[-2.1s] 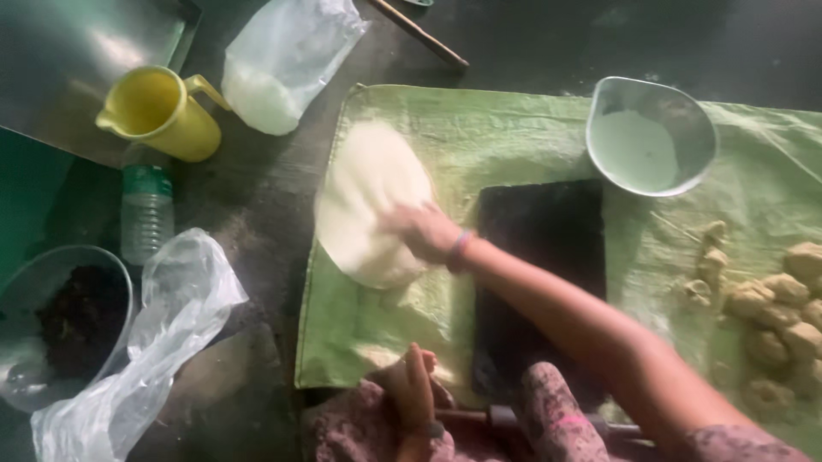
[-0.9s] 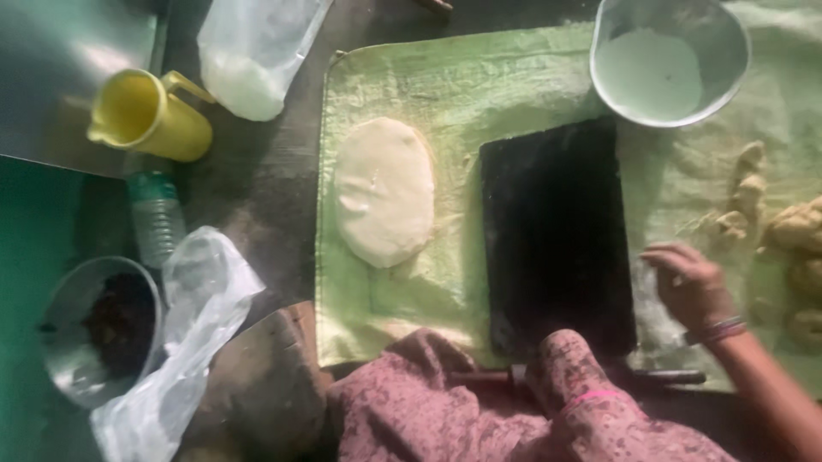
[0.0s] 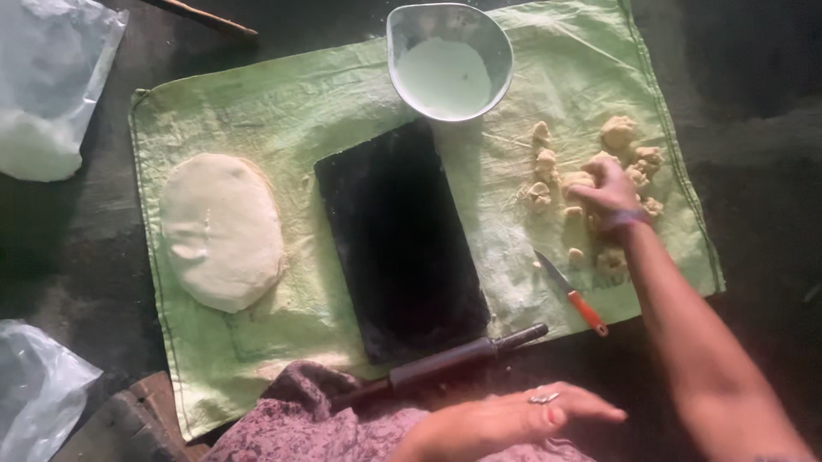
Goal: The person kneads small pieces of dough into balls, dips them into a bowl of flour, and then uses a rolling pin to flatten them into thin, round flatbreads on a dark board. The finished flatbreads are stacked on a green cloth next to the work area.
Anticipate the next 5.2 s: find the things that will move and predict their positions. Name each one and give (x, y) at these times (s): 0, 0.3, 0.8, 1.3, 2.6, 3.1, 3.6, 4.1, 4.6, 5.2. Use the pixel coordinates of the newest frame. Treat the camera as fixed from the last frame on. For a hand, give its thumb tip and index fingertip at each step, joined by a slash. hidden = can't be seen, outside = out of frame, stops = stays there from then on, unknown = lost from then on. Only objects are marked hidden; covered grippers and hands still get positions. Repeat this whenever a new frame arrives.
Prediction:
piece of dough: (581, 185) (558, 227) (442, 256) (419, 275) (437, 261) (433, 274) (434, 263) (444, 254) (441, 250) (432, 263)
left hand: (561, 418)/(612, 421) (492, 328)/(493, 312) (406, 240)/(429, 234) (369, 255)/(392, 254) (408, 251)/(429, 251) (381, 250)/(418, 257) (386, 236)/(423, 251) (402, 235)/(435, 245) (400, 228)/(436, 244) (387, 230)/(418, 248)
right hand: (568, 196)/(580, 172) (569, 187)/(548, 199) (456, 242)/(440, 235) (432, 271)/(425, 259) (439, 238)/(440, 248) (456, 240)/(440, 260) (446, 236)/(442, 254) (457, 220)/(444, 246) (450, 222)/(455, 251) (435, 251)/(442, 250)

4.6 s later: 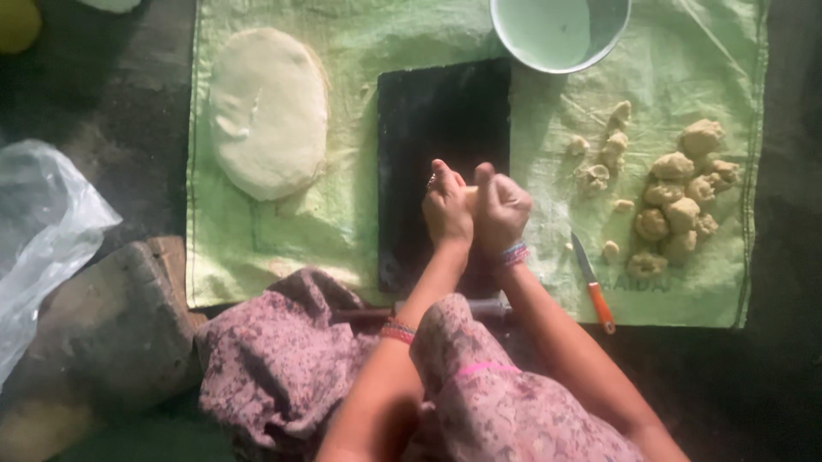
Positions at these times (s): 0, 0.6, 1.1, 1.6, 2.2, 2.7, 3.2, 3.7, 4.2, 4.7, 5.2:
piece of dough: (470, 195) (455, 206) (533, 49) (537, 23) (527, 47) (472, 196) (447, 170) stops
dark rolling pin: (473, 309) (473, 309) (473, 309) (473, 309) (473, 309) (499, 302) (465, 225) (447, 237) (453, 240) (459, 209) (447, 164)
left hand: (431, 163)/(461, 192) (416, 164)/(440, 192) (446, 221)/(425, 207) (442, 226)/(426, 213) (452, 232)/(431, 215) (413, 328)/(426, 302) (409, 236)/(404, 199) (398, 207)/(395, 173) (391, 217)/(393, 185) (388, 174)/(388, 140) (380, 144)/(379, 112)
right hand: (487, 170)/(481, 203) (462, 195)/(469, 197) (546, 45)/(541, 34) (547, 46)/(552, 24) (535, 64)/(545, 51) (485, 220)/(482, 195) (537, 229)/(532, 229) (528, 260)/(533, 262) (540, 265)/(544, 273) (552, 232)/(558, 238) (554, 193)/(551, 193)

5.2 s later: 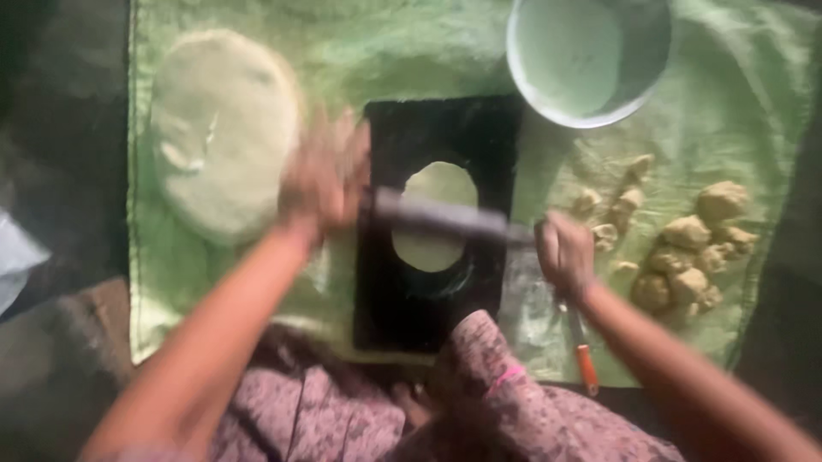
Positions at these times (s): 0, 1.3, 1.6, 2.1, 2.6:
piece of dough: (434, 217) (434, 217) (434, 217) (456, 231) (621, 58)
dark rolling pin: (439, 218) (444, 253) (463, 140) (451, 306) (511, 355)
left hand: (361, 162)/(362, 123) (370, 203)/(349, 213) (390, 75)/(373, 98) (392, 276)/(380, 292) (427, 290)/(407, 307)
right hand: (551, 229)/(547, 226) (557, 258)/(548, 266) (571, 172)/(572, 173) (493, 181)/(491, 144) (654, 5)/outside

